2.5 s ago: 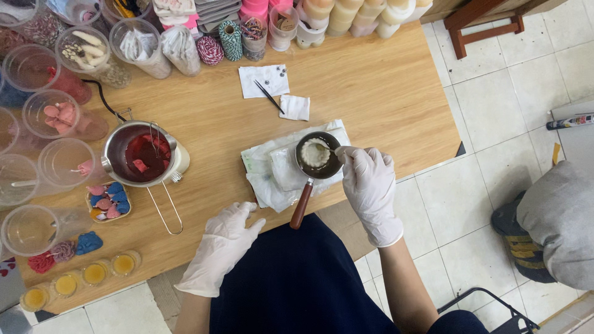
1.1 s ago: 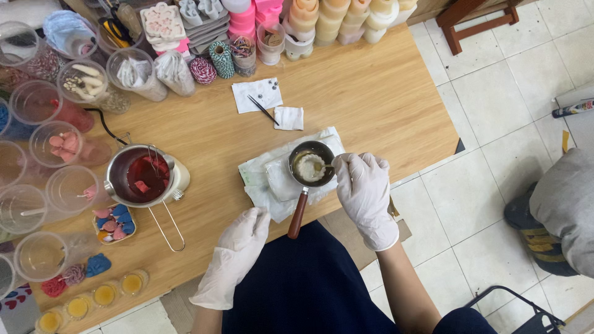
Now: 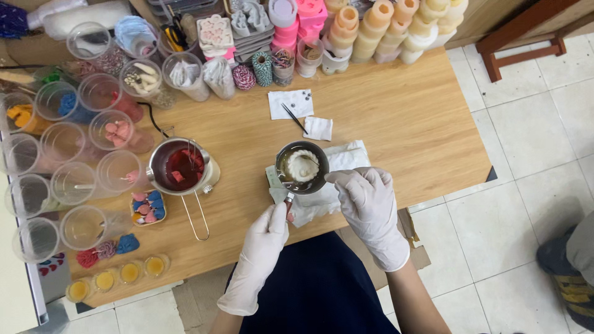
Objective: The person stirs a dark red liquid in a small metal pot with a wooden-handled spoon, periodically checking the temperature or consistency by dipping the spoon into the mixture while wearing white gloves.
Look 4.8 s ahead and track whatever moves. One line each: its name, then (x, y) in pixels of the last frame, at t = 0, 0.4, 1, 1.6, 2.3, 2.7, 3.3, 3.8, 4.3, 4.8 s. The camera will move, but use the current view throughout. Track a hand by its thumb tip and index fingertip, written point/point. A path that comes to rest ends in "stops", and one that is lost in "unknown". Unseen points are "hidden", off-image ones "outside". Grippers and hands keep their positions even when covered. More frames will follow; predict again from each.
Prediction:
small dark saucepan with wooden handle: (302, 168) (284, 168) (273, 164) (270, 162) (268, 161) (268, 162) (273, 162) (275, 164) stops
long gold spoon: (327, 178) (305, 182) (292, 163) (278, 190) (283, 186) (279, 194) (283, 188) (295, 180) (303, 170) (285, 185)
left hand: (282, 207)/(293, 222) (269, 207)/(282, 223) (264, 201)/(279, 215) (259, 202)/(275, 211) (259, 202)/(274, 211) (259, 203)/(274, 216) (261, 203)/(275, 216) (262, 203)/(279, 213) stops
right hand: (338, 181)/(332, 176) (318, 184)/(312, 181) (317, 173)/(313, 173) (299, 201)/(299, 201) (298, 200)/(300, 199) (298, 207)/(300, 209) (307, 201)/(309, 201) (333, 169)/(323, 174) (318, 186)/(318, 184) (301, 194)/(300, 193)

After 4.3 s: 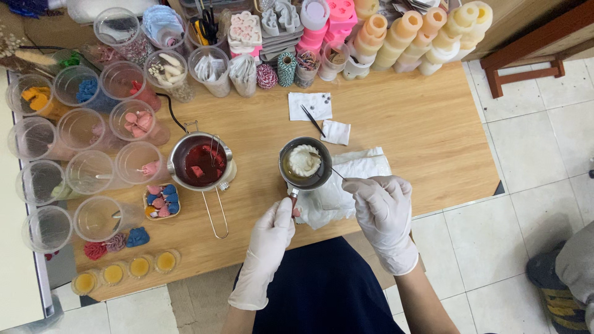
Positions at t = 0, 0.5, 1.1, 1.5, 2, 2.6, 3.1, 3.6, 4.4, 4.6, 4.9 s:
long gold spoon: (336, 173) (315, 188) (314, 176) (315, 166) (313, 168) (317, 163) (325, 160) (321, 177) (308, 163) (315, 159) (305, 161)
right hand: (350, 189)/(351, 187) (329, 196)/(330, 194) (332, 184)/(328, 179) (330, 169)/(329, 168) (330, 169)/(327, 166) (349, 159)/(344, 160) (361, 161)/(359, 165) (348, 174)/(346, 179) (330, 165)/(329, 165) (338, 161)/(337, 163) (329, 162)/(327, 165)

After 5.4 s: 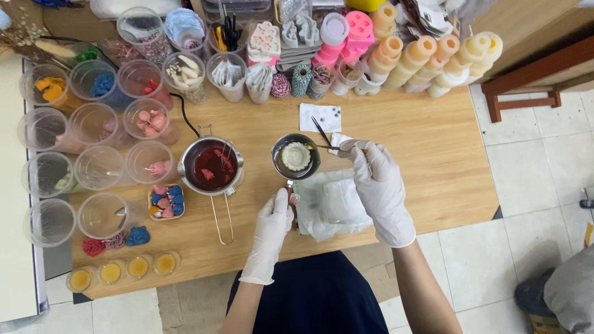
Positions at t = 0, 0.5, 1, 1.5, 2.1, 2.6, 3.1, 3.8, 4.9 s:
small dark saucepan with wooden handle: (296, 157) (273, 134) (271, 128) stops
long gold spoon: (326, 147) (289, 136) (291, 132) (291, 128) (291, 124) (279, 137) stops
left hand: (283, 191)/(298, 202) (275, 161)/(288, 167) (269, 155)/(285, 160) (296, 185)/(275, 177) outside/(281, 278) outside/(162, 321) (180, 206)/(192, 204) (207, 203)/(230, 205) (207, 200)/(231, 207)
right hand: (353, 151)/(347, 148) (307, 129)/(299, 130) (309, 126)/(300, 129) (307, 126)/(304, 126) (303, 129)/(312, 127) (222, 169)/(223, 140) (164, 177)/(167, 145) (220, 152)/(228, 144) (218, 150)/(224, 147)

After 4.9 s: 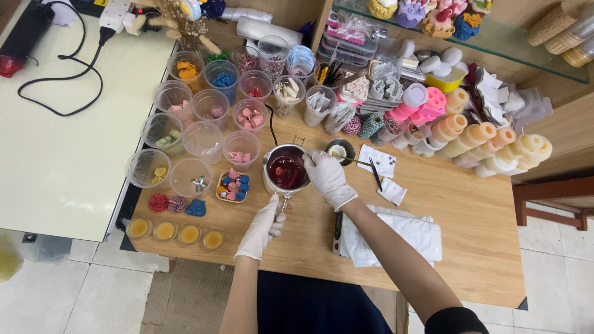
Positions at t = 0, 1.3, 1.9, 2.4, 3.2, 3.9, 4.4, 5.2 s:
right hand: (303, 157)/(307, 156) (295, 169)/(293, 163) (302, 160)/(300, 156) (305, 165)/(307, 163) (301, 171)/(294, 162) (307, 161)/(302, 163) (304, 170)/(305, 167) (301, 173)/(298, 166)

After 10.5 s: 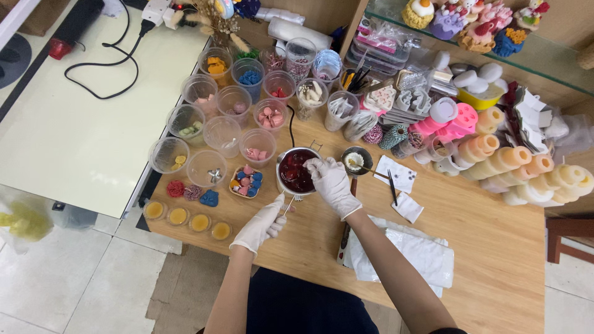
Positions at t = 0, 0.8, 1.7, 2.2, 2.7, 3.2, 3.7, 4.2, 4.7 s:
right hand: (310, 167)/(308, 164) (316, 169)/(317, 166) (320, 168)/(321, 165) (316, 169)/(317, 164) (315, 167)/(316, 163) (312, 167)/(314, 164) (307, 168)/(309, 163) stops

